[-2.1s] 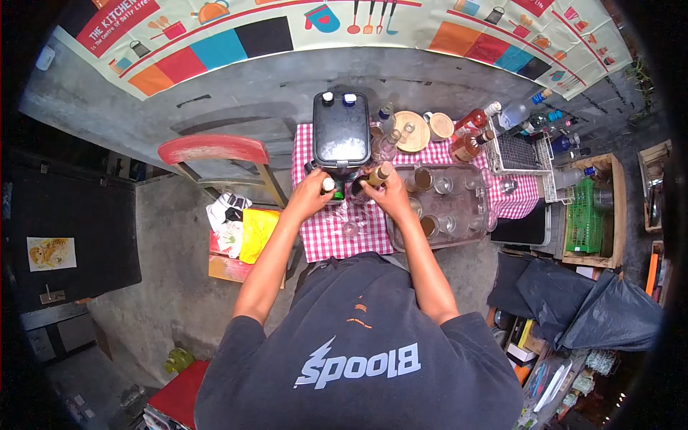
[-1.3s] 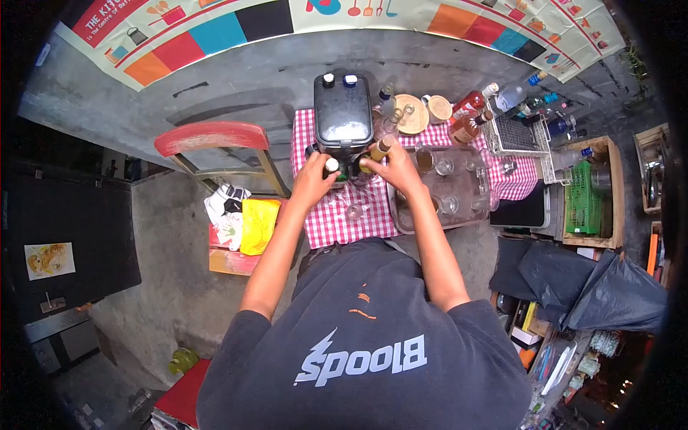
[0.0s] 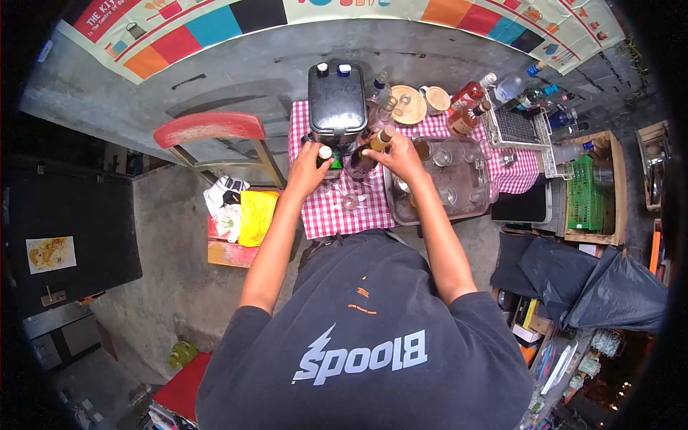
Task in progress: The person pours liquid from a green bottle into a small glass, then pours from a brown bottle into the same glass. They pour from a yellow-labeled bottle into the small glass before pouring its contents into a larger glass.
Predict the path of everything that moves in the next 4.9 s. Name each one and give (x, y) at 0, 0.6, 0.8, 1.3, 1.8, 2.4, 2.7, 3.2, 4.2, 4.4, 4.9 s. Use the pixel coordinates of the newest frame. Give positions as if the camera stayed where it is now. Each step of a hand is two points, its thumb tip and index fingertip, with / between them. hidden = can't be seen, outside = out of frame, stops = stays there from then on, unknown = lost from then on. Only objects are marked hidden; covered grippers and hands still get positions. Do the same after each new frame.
left hand: (331, 161)/(322, 149) (331, 160)/(322, 149) (331, 160)/(323, 144) (332, 161)/(323, 147) (331, 158)/(323, 146) (322, 176)/(312, 158) (308, 217)/(304, 210) (292, 268)/(285, 270) (331, 251)/(327, 256) (348, 252)/(341, 255) (364, 239)/(357, 239)
right hand: (367, 154)/(375, 141) (369, 154)/(379, 140) (365, 147)/(377, 138) (355, 147)/(366, 139) (354, 148)/(366, 135) (369, 165)/(379, 145) (375, 221)/(384, 205) (387, 290)/(389, 294) (425, 245)/(425, 240) (434, 244)/(433, 240) (434, 247)/(433, 246)

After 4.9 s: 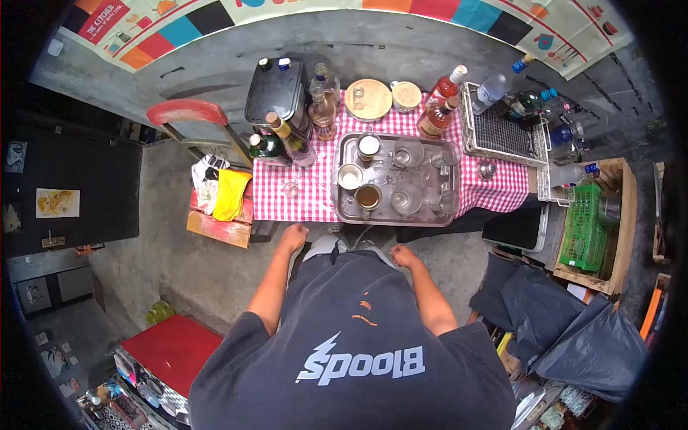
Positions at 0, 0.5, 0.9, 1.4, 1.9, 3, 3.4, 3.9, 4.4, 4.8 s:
silver bottle cap: (255, 140) (255, 140) (255, 140) (255, 140) (255, 140) (255, 140) (253, 161) (244, 154) (249, 167) (249, 186)
left hand: (307, 229)/(303, 228) (296, 197)/(284, 181) (297, 193)/(287, 180) (296, 195)/(281, 182) (273, 140)/(261, 125) (264, 162)/(263, 136) (262, 171)/(260, 146) (262, 168)/(262, 144) (258, 164)/(252, 134) (246, 196)/(249, 177)
right hand: (389, 252)/(390, 251) (384, 242)/(388, 239) (387, 243)/(389, 239) (389, 242)/(393, 233) (379, 204)/(376, 191) (267, 197)/(276, 179) (251, 170)/(255, 144) (242, 162)/(244, 143) (243, 176)/(249, 154) (245, 198)/(246, 174)

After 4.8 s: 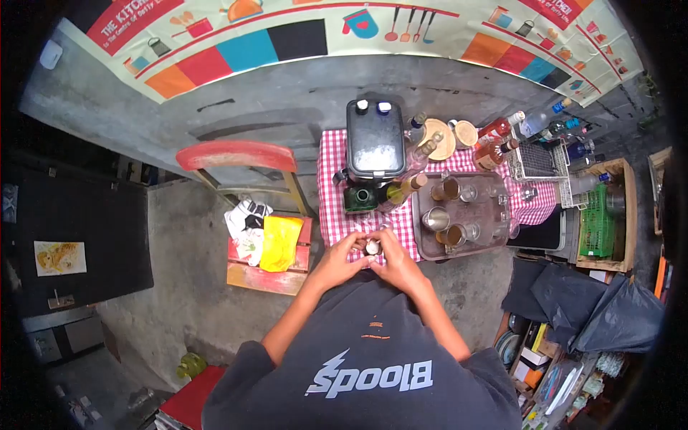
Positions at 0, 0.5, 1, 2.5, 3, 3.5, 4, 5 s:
green glass bottle: (360, 199) (360, 199) (360, 199) (360, 199) (360, 199) (360, 199) (360, 199) (346, 206)
silver bottle cap: (373, 247) (364, 229) (359, 129) (362, 118) stops
small clear glass: (384, 229) (384, 229) (384, 229) (384, 229) (387, 230) (416, 253) (399, 251) (385, 253)
left hand: (368, 258)/(365, 237) (365, 236)/(361, 221) (362, 137)/(356, 122) (320, 273)/(314, 269) (334, 286)/(326, 281) (352, 254)/(342, 240) (352, 220)/(338, 186) (348, 223)/(343, 200)
right hand: (370, 261)/(371, 236) (389, 269)/(398, 249) (414, 297)/(420, 298) (391, 247)/(397, 220) (384, 240)/(386, 219) (408, 260)/(412, 245) (388, 259)/(398, 245) (372, 258)/(383, 246)

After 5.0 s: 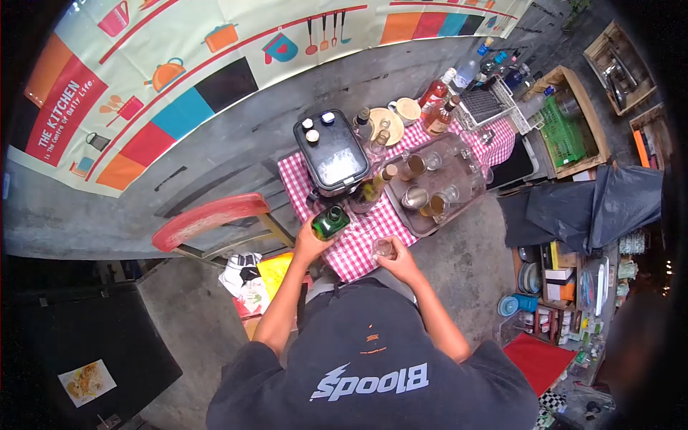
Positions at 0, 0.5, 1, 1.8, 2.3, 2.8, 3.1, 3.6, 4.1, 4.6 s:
green glass bottle: (330, 223) (356, 245) (410, 254) (457, 242) (455, 243) (452, 245) (451, 246) stops
small clear glass: (384, 248) (414, 227) (464, 224) (504, 226) (497, 224) (488, 225) (489, 223) (486, 225) stops
left hand: (338, 237)/(324, 218) (367, 264)/(345, 239) (415, 276)/(394, 246) (454, 265)/(441, 233) (452, 265)/(438, 232) unknown
right hand: (374, 258)/(379, 243) (402, 246)/(399, 221) (447, 244)/(441, 217) (482, 242)/(481, 214) (478, 239)/(475, 214) (470, 239)/(465, 217) (472, 238)/(465, 213) (467, 241)/(462, 217) stops

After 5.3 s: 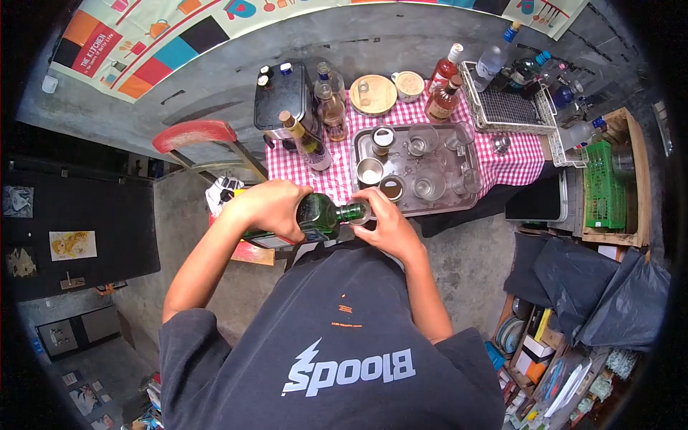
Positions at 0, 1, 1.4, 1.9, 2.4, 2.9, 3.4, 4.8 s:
green glass bottle: (308, 217) (291, 197) (277, 190) (272, 184) (284, 170) (287, 174) (283, 179) (282, 177)
small clear glass: (359, 212) (336, 191) (324, 192) (313, 199) (306, 208) (306, 209) (315, 195) (377, 171)
left hand: (299, 239)/(302, 203) (279, 217)/(283, 184) (273, 210)/(270, 182) (268, 199)/(266, 175) (281, 182)/(279, 160) (286, 187)/(283, 163) (284, 191)/(276, 168) (286, 251)/(282, 252)
right hand: (356, 226)/(356, 197) (331, 207)/(331, 177) (313, 205)/(324, 178) (301, 207)/(317, 184) (293, 211)/(313, 195) (294, 214)/(312, 197) (304, 204)/(320, 184) (373, 181)/(379, 159)

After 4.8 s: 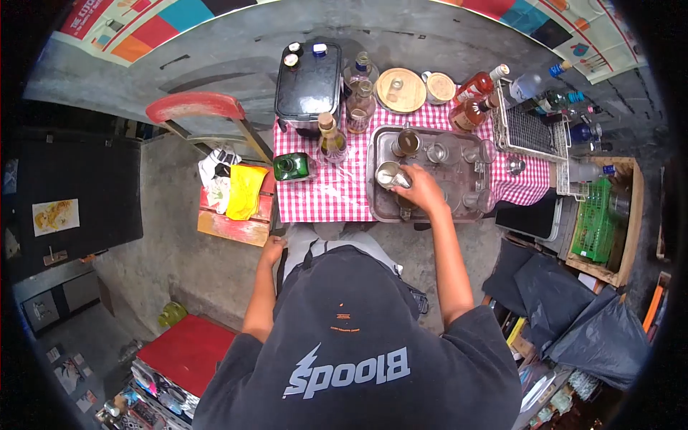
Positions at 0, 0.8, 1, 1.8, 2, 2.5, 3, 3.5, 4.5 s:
green glass bottle: (292, 167) (292, 167) (292, 167) (299, 170) (301, 169) (300, 168) (293, 171) (290, 179) (365, 215)
small clear glass: (400, 178) (400, 171) (397, 174) (341, 203) (334, 212) (324, 213) (322, 207) (337, 200) (424, 226)
left hand: (286, 240)/(280, 240) (277, 239)/(274, 241) (277, 220)/(272, 217) (287, 186)/(289, 146) (292, 186)/(292, 145) (297, 184)/(295, 157) (291, 189)/(289, 164) (289, 202)/(286, 167) (350, 249)/(348, 198)
right hand: (395, 189)/(402, 166) (393, 179)/(397, 156) (390, 181)/(399, 162) (330, 209)/(346, 193) (322, 215)/(341, 201) (312, 216)/(331, 202) (310, 214)/(328, 196) (325, 209)/(343, 187) (412, 241)/(428, 208)

